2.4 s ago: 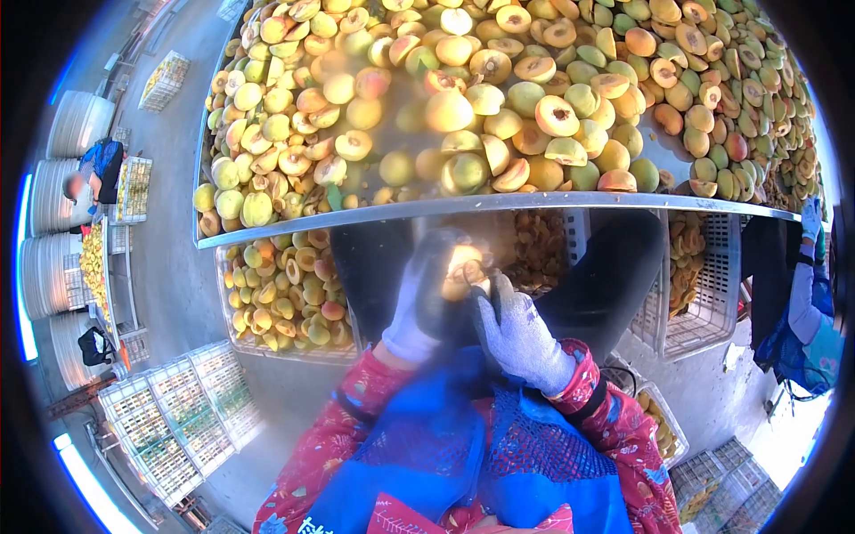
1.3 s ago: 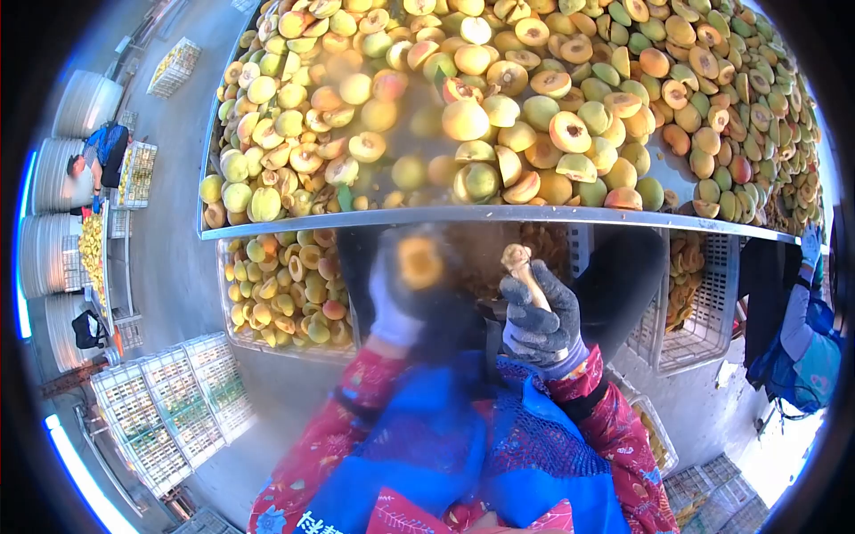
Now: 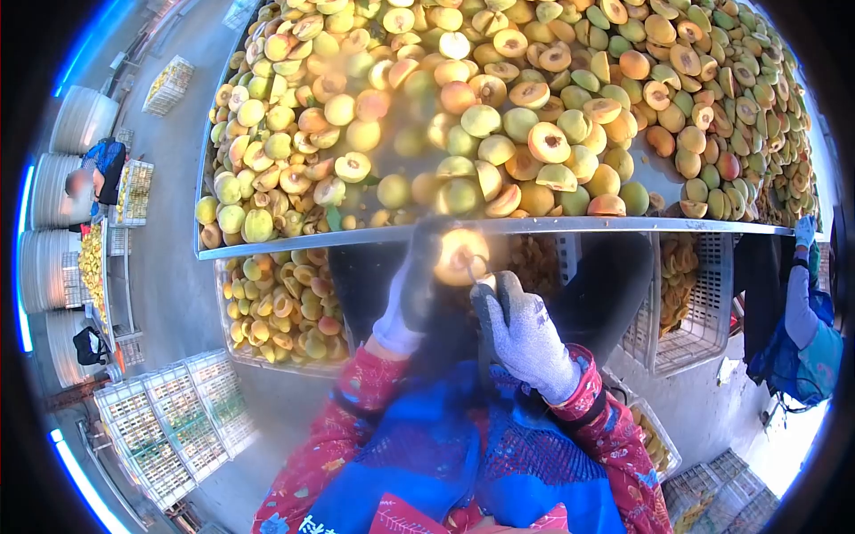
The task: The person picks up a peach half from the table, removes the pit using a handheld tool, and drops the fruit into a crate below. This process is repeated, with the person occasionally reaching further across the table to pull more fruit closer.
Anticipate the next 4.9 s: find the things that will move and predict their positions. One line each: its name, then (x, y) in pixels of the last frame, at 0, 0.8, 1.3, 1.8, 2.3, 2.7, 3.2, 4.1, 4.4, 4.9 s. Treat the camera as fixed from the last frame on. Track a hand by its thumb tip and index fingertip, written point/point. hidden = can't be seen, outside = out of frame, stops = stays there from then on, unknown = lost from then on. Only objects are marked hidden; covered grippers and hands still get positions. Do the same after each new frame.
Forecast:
wooden-handled pitting tool: (486, 284) (495, 307) (493, 319) (500, 321) (504, 316) (520, 304) (499, 308) (505, 309) (509, 308) (533, 295)
large yellow-orange peach half: (461, 256) (477, 260) (479, 266) (490, 281) (495, 274) (482, 259) (489, 273) hidden hidden hidden
yellow-green peach half: (456, 167) (456, 167) (456, 167) (456, 167) (456, 167) (456, 167) (456, 167) (456, 167) (456, 167) (429, 184)
left hand: (439, 241)/(454, 223) (470, 271)/(469, 239) (467, 261)/(469, 243) (490, 283)/(490, 264) (495, 277)/(495, 262) (473, 267)/(468, 245) (490, 270)/(498, 260) (315, 318)/(293, 316) (347, 237)/(330, 217) (424, 192)/(431, 160)
right hand: (478, 301)/(491, 293) (485, 299)/(478, 292) (479, 317)/(473, 304) (495, 291)/(483, 312) (502, 288)/(488, 312) (523, 278)/(517, 312) (499, 287)/(493, 315) (507, 288)/(480, 287) (514, 292)/(492, 293) (528, 275)/(517, 288)

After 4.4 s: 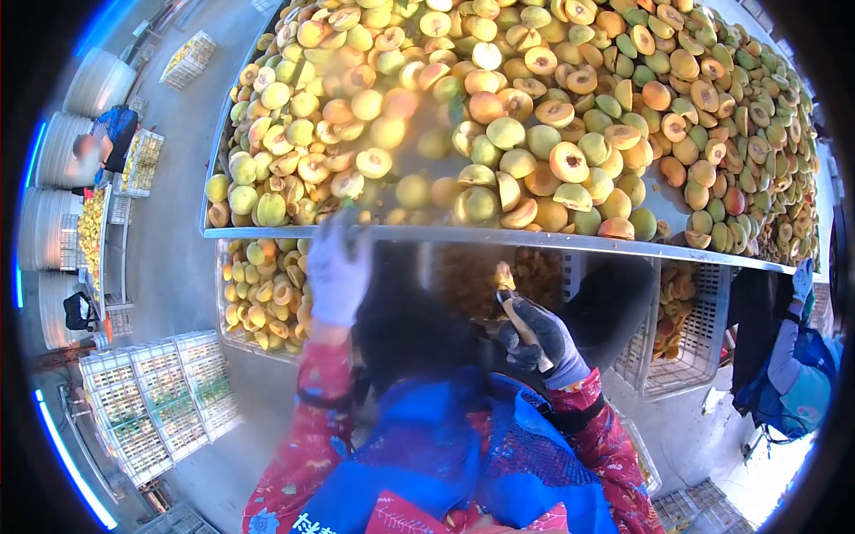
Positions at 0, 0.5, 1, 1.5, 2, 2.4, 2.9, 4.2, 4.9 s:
wooden-handled pitting tool: (517, 318) (542, 307) (499, 300) (491, 306) (493, 314) (497, 327) (492, 313) (514, 335) (515, 312)
yellow-green peach half: (477, 175) (452, 189) (480, 269) (474, 276) (476, 287) (485, 282) (482, 283) (501, 293) (441, 277)
left hand: (366, 231)/(351, 209) (448, 196)/(457, 165) (467, 257)/(480, 244) (497, 279)/(483, 251) (485, 297)/(490, 260) (479, 270)/(485, 264) (482, 276)/(485, 271) (498, 283)/(503, 278) (463, 279)/(443, 254)
right hand: (523, 303)/(502, 301) (539, 287)/(527, 298) (494, 311)/(503, 300) (484, 325)/(486, 309) (480, 330)/(480, 320) (486, 335)/(480, 306) (486, 339)/(486, 305) (515, 309)/(506, 334) (522, 292)/(513, 321)

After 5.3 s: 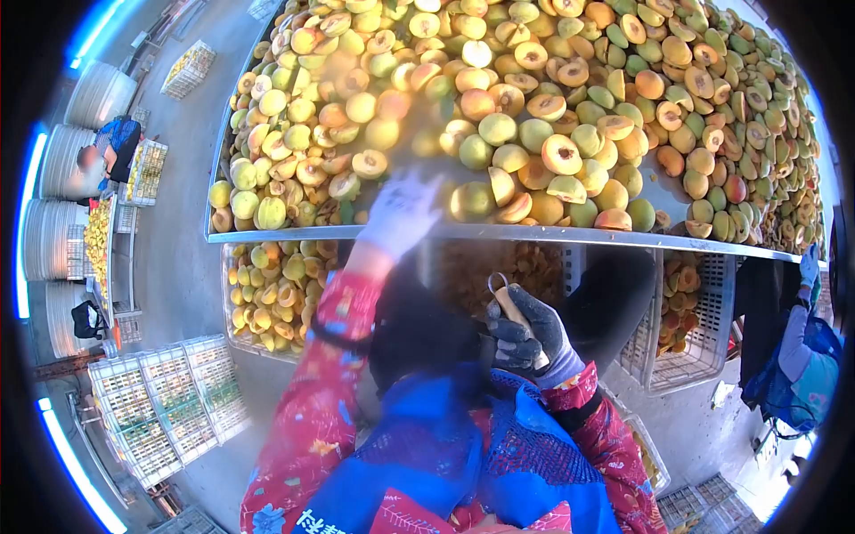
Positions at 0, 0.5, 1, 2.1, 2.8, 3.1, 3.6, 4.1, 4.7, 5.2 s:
wooden-handled pitting tool: (513, 314) (491, 287) (486, 316) (510, 319) (487, 273) (514, 292) hidden hidden hidden hidden
orange peach half: (448, 213) (458, 252) (474, 272) hidden hidden hidden hidden hidden hidden hidden
round yellow peach half: (408, 190) (408, 190) (408, 190) (415, 179) (477, 242) (486, 236) (487, 249) (513, 275) (510, 282) (502, 301)
left hand: (435, 203)/(437, 174) (449, 230)/(467, 228) (465, 286)/(461, 244) (431, 179)/(418, 168) (473, 236)/(468, 213) (471, 229)/(470, 222) (475, 237)/(477, 233) (518, 250)/(516, 262) (518, 289)/(512, 266) (508, 282)/(503, 279)
right hand: (519, 287)/(500, 308) (483, 302)/(487, 296) (471, 313)/(473, 318) (505, 295)/(499, 320) (483, 281)/(489, 276) (503, 267)/(494, 282) (520, 252)/(515, 282) (551, 304)/(550, 332) (530, 319)/(520, 343) (536, 349)/(537, 384)

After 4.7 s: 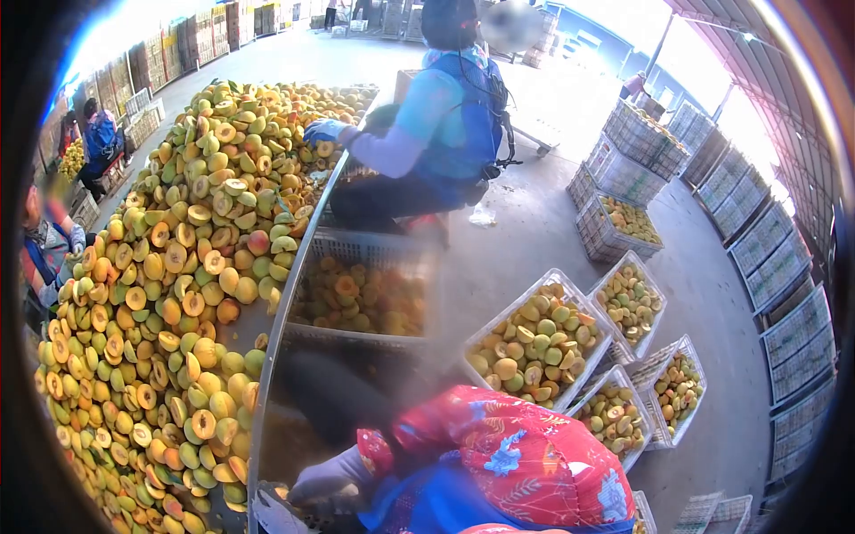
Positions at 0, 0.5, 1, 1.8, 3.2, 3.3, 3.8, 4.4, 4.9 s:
left hand: (284, 490)/(270, 488) (273, 499)/(278, 497) (293, 498)/(289, 498) (253, 518)/(245, 499) outside (243, 511)/(218, 512) (211, 523)/(200, 531) (250, 499)/(236, 491) (254, 492)/(234, 483)
right hand: (289, 497)/(303, 509) (304, 502)/(323, 510) (325, 518)/(332, 521) (292, 512)/(290, 504) (273, 490)/(284, 502) (272, 497)/(286, 512) (286, 481)/(302, 491) (282, 491)/(295, 503) (279, 503)/(280, 494)

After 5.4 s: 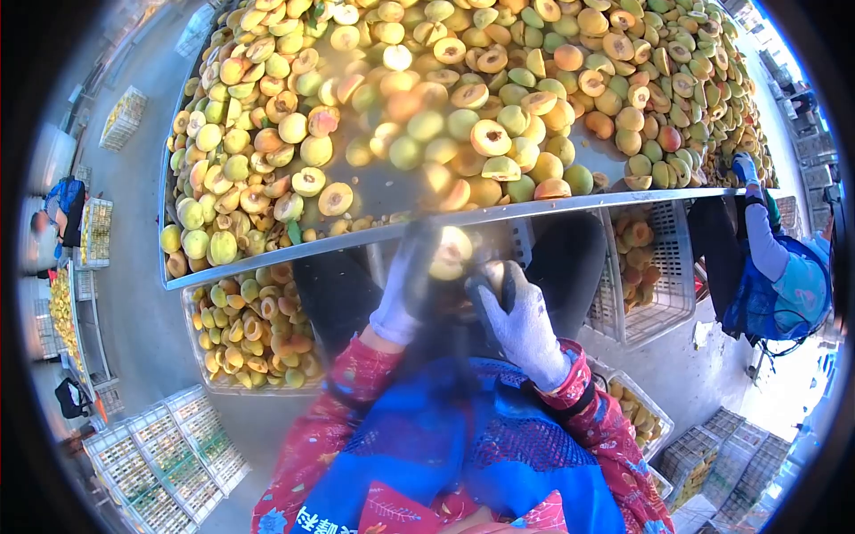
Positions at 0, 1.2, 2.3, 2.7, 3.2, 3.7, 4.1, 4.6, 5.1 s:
wooden-handled pitting tool: (493, 278) hidden (538, 323) (498, 303) (476, 298) (492, 286) (464, 246) (469, 270) (456, 289)
pale yellow peach half: (449, 252) (461, 263) (508, 265) (444, 248) hidden hidden hidden hidden hidden
orange peach half: hidden hidden hidden hidden hidden (436, 178) (426, 210) (415, 236) (434, 265)
left hand: (461, 266)/(455, 218) (450, 271)/(447, 251) (519, 281)/(515, 260) (463, 256)/(459, 230) (316, 249)/(295, 239) (434, 190)/(439, 163) (420, 210)/(425, 191) (408, 227)/(415, 218) (416, 251)/(421, 239)
right hand: (480, 286)/(487, 282) (476, 316)/(481, 303) (519, 291)/(505, 322) (487, 285)/(488, 316) (471, 279)/(456, 279) (488, 262)/(466, 273) (465, 256)/(462, 253) (469, 276)/(467, 248) (452, 294)/(463, 289)

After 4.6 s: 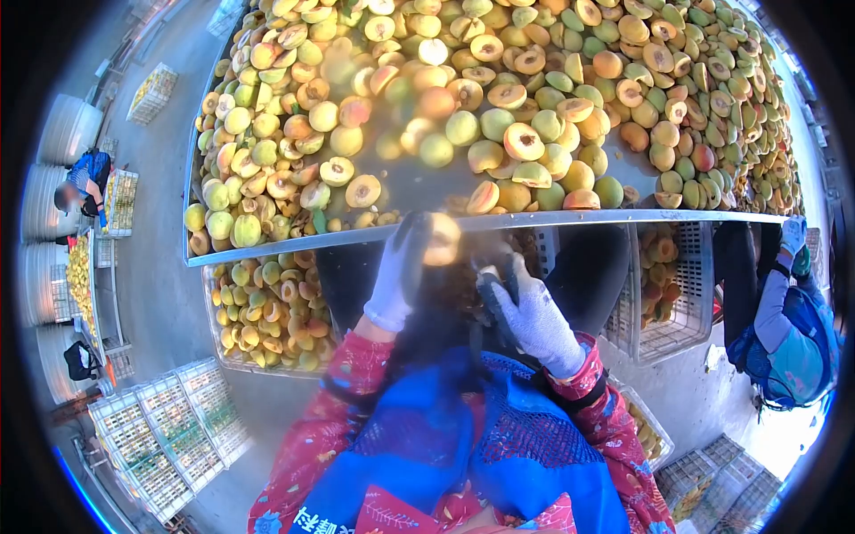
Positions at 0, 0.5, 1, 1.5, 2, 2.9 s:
wooden-handled pitting tool: (490, 279) (476, 296) (480, 320) (483, 325) (499, 303) (501, 280)
orange peach half: (440, 239) (456, 270) (463, 270) (466, 280) (429, 266) hidden
yellow-orange peach half: (363, 191) (363, 191) (363, 191) (363, 191) (363, 191) (412, 197)
left hand: (433, 230)/(441, 221) (439, 255)/(446, 242) (449, 266)/(452, 252) (456, 280)/(464, 256) (453, 279)/(417, 245) (419, 207)/(414, 176)
right hand: (490, 285)/(490, 256) (471, 301)/(482, 296) (469, 313)/(471, 327) (475, 297)/(462, 322) (498, 275)/(476, 299) (508, 256)/(480, 278)

